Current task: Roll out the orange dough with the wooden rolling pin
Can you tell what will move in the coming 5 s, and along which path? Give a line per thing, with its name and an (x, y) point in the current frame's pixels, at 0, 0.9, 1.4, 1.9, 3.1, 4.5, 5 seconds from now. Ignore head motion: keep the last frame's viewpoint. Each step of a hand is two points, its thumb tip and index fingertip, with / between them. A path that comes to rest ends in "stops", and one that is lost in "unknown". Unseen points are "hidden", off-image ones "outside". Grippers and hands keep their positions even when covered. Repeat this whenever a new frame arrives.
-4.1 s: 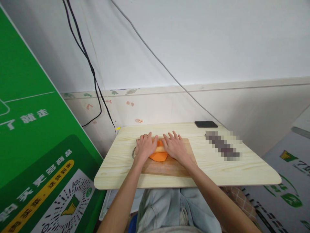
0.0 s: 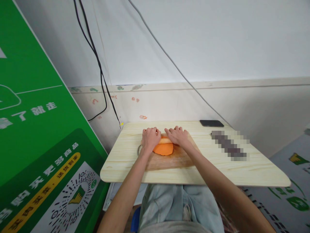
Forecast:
wooden rolling pin: (165, 140) (164, 142) (166, 131) (175, 127) (177, 125) (167, 137) (169, 140)
orange dough: (163, 148) (163, 148) (163, 148) (165, 147) (172, 146) stops
left hand: (157, 130)/(157, 133) (154, 129)/(156, 134) (150, 128)/(152, 123) (164, 140)/(169, 134) (154, 128)/(159, 133) (153, 125)/(155, 124) (161, 131)/(162, 134)
right hand: (166, 130)/(170, 132) (168, 135)/(171, 133) (172, 136)/(172, 135) (178, 132)/(179, 132) (181, 130)/(180, 131) (172, 140)/(171, 136) (175, 142)/(173, 140)

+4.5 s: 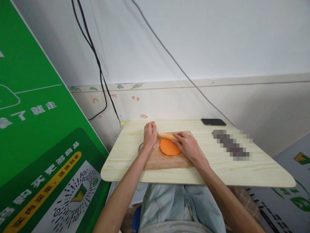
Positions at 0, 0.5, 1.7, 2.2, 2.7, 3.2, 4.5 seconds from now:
wooden rolling pin: (168, 136) (170, 139) (169, 152) (170, 149) (171, 140) (169, 139) (167, 152)
left hand: (153, 124)/(155, 123) (162, 130)/(162, 133) (158, 152)/(160, 143) (161, 148)/(159, 138) (163, 129)/(162, 134) (164, 123)/(161, 128) (157, 145)/(157, 140)
right hand: (173, 139)/(172, 135) (175, 141)/(173, 139) (180, 155)/(177, 144) (179, 150)/(177, 141) (181, 136)/(177, 131) (178, 134)/(174, 128) (177, 152)/(178, 142)

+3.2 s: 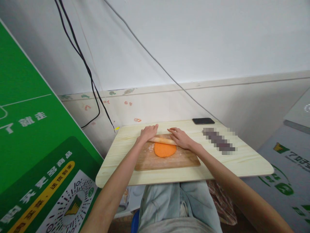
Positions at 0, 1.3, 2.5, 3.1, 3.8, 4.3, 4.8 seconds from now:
wooden rolling pin: (163, 140) (161, 153) (162, 141) (163, 139) (164, 147) (163, 141) (162, 140)
left hand: (157, 125)/(155, 130) (151, 147)/(151, 142) (153, 132)/(150, 125) (154, 129)/(152, 129) (154, 138)/(153, 138) (154, 137)/(153, 134) (151, 135)/(151, 133)
right hand: (171, 135)/(167, 129) (169, 151)/(171, 142) (168, 133)/(169, 130) (169, 127)/(170, 129) (172, 141)/(172, 132) (168, 132)/(169, 126) (168, 131)/(169, 125)

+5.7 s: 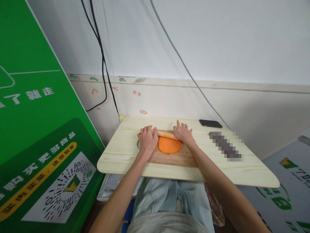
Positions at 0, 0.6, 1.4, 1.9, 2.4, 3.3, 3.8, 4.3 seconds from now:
wooden rolling pin: (166, 135) (166, 139) (167, 137) (168, 137) (170, 146) (170, 147) (168, 138) (169, 144)
left hand: (154, 128)/(154, 127) (154, 129)/(154, 130) (150, 128)/(147, 123) (152, 128)/(150, 124) (152, 128)/(151, 123) (153, 128)/(152, 125) (153, 128)/(153, 125) (153, 128)/(154, 128)
right hand: (176, 127)/(178, 121) (178, 135)/(180, 125) (160, 126)/(164, 121) (160, 127)/(164, 120) (159, 141)/(162, 132) (159, 143)/(160, 134) (160, 128)/(163, 124) (160, 137)/(161, 130)

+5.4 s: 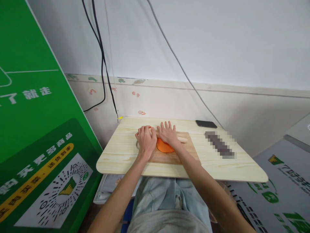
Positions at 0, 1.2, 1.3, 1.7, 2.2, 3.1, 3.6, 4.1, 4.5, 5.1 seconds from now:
wooden rolling pin: (166, 137) (167, 141) (166, 137) (167, 143) (166, 135) (166, 138) (166, 137) (166, 137) (166, 140) (166, 136)
right hand: (158, 127)/(162, 123) (157, 132)/(159, 131) (157, 128)/(160, 129) (156, 138)/(159, 131) (156, 126)/(160, 126) (157, 130)/(160, 126) (157, 129)/(160, 126) (157, 129)/(160, 126) (157, 134)/(159, 129) (156, 127)/(160, 126)

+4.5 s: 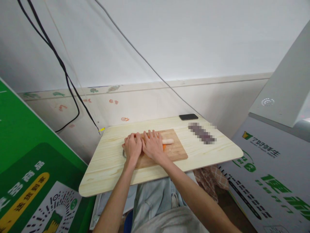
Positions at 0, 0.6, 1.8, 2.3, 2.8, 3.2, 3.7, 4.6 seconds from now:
wooden rolling pin: (153, 142) (152, 138) (152, 139) (153, 145) (150, 139) (151, 139) (151, 140) (151, 150)
left hand: (136, 134)/(139, 136) (137, 134)/(139, 136) (136, 133)/(139, 137) (135, 134)/(138, 137) (138, 137)/(139, 137) (140, 135)/(142, 127) (141, 134)/(140, 131) (140, 149)/(142, 142)
right hand: (142, 138)/(144, 132) (140, 130)/(145, 129) (141, 133)/(145, 131) (141, 147)/(144, 135) (152, 126)/(153, 122) (156, 130)/(156, 129) (156, 131)/(158, 129) (160, 146)/(160, 137)

